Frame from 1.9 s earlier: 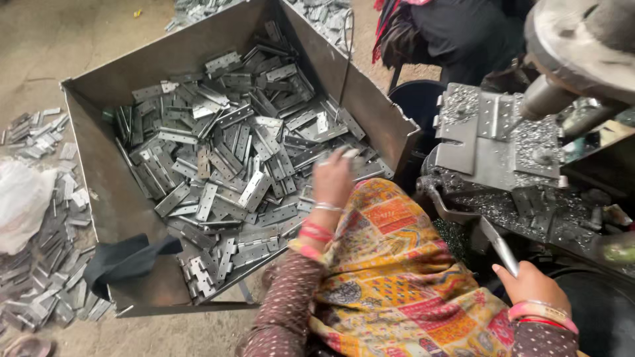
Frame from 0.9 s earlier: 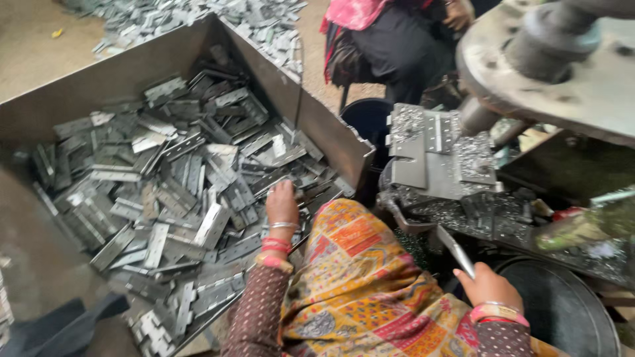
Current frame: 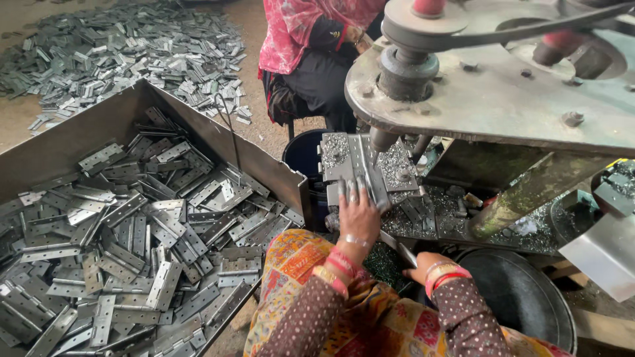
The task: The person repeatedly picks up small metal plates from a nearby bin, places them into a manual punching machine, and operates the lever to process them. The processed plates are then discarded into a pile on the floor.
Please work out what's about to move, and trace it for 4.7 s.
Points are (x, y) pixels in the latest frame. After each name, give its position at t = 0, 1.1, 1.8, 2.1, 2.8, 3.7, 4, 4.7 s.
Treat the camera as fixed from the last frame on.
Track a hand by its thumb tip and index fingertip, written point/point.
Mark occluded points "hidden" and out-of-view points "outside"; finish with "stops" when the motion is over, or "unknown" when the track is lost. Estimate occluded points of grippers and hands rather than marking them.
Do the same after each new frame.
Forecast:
metal machine lever: (396, 245) (396, 256) (396, 252) (395, 259) (393, 256) (397, 258) (399, 237) (396, 239)
steel hinge plate: (369, 188) (368, 176) (363, 165) (361, 154) (357, 145) (360, 148) (376, 184) (369, 181)
left hand: (381, 202)/(365, 188) (380, 194)/(365, 189) (372, 183)/(372, 181) (373, 173)/(368, 173) (368, 172)/(365, 174) (371, 170)/(362, 177) (385, 212)/(377, 203) (369, 193)/(357, 173)
right hand: (404, 272)/(422, 267) (401, 277)/(416, 280) (404, 274)/(419, 274) (401, 277)/(417, 281) (402, 278)/(416, 282) (401, 277)/(416, 278) (414, 234)/(427, 239) (405, 248)/(419, 255)

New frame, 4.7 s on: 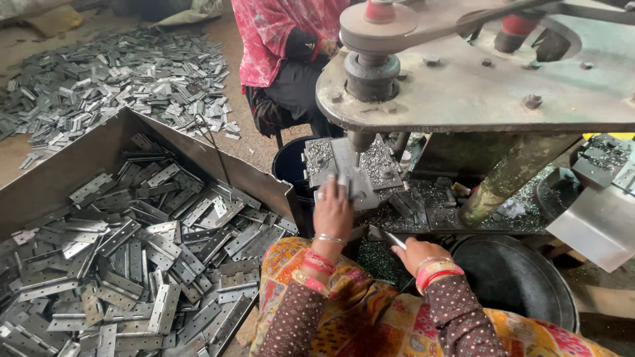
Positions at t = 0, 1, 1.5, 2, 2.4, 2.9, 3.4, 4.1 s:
metal machine lever: (385, 237) (387, 242) (386, 251) (388, 253) (389, 259) (400, 249) (395, 252) (389, 247)
steel hinge plate: (349, 183) (347, 176) (346, 172) (342, 160) (338, 153) (342, 148) stops
steel hinge plate: hidden hidden hidden hidden hidden hidden (234, 229) (338, 184)
left hand: (352, 195)/(338, 177) (357, 190)/(349, 188) (359, 182)/(348, 184) (356, 183)/(349, 183) (354, 177)/(348, 173) (254, 215)/(248, 201) (243, 240)/(240, 227) (345, 199)/(327, 182)
right hand: (394, 245)/(410, 250) (396, 264)/(412, 261) (395, 271)/(409, 268) (393, 272)/(406, 271) (397, 275)/(410, 275) (409, 270)/(428, 273) (407, 273)/(425, 275) (399, 268)/(415, 268)

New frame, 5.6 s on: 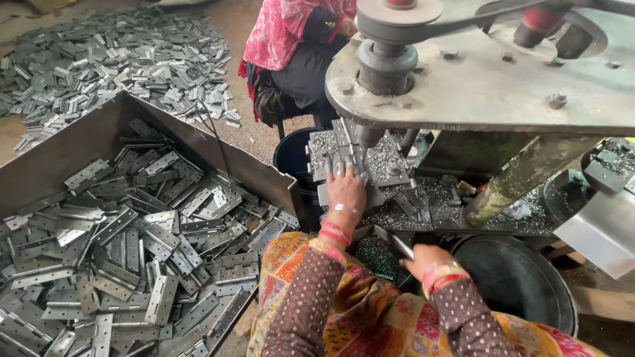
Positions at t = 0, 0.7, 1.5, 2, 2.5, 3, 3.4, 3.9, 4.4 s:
metal machine lever: (394, 242) (394, 243) (391, 259) (403, 237) (387, 230) (392, 242) (395, 251) (392, 259) (392, 249)
steel hinge plate: (350, 162) (348, 150) (347, 150) (376, 197) (345, 176) (369, 192) (361, 180) (358, 178) (357, 167)
left hand: (362, 177)/(356, 176) (354, 176)/(353, 179) (355, 171)/(349, 174) (374, 214)/(372, 196) (356, 188)/(357, 178) (380, 206)/(361, 196) (376, 196)/(360, 189) (369, 193)/(356, 188) (371, 181)/(357, 177)
right hand: (403, 263)/(419, 261) (401, 263)/(419, 263) (399, 275)/(413, 276) (410, 222)/(423, 227) (403, 234)/(417, 243) (399, 261)/(417, 259) (400, 268)/(416, 269) stops

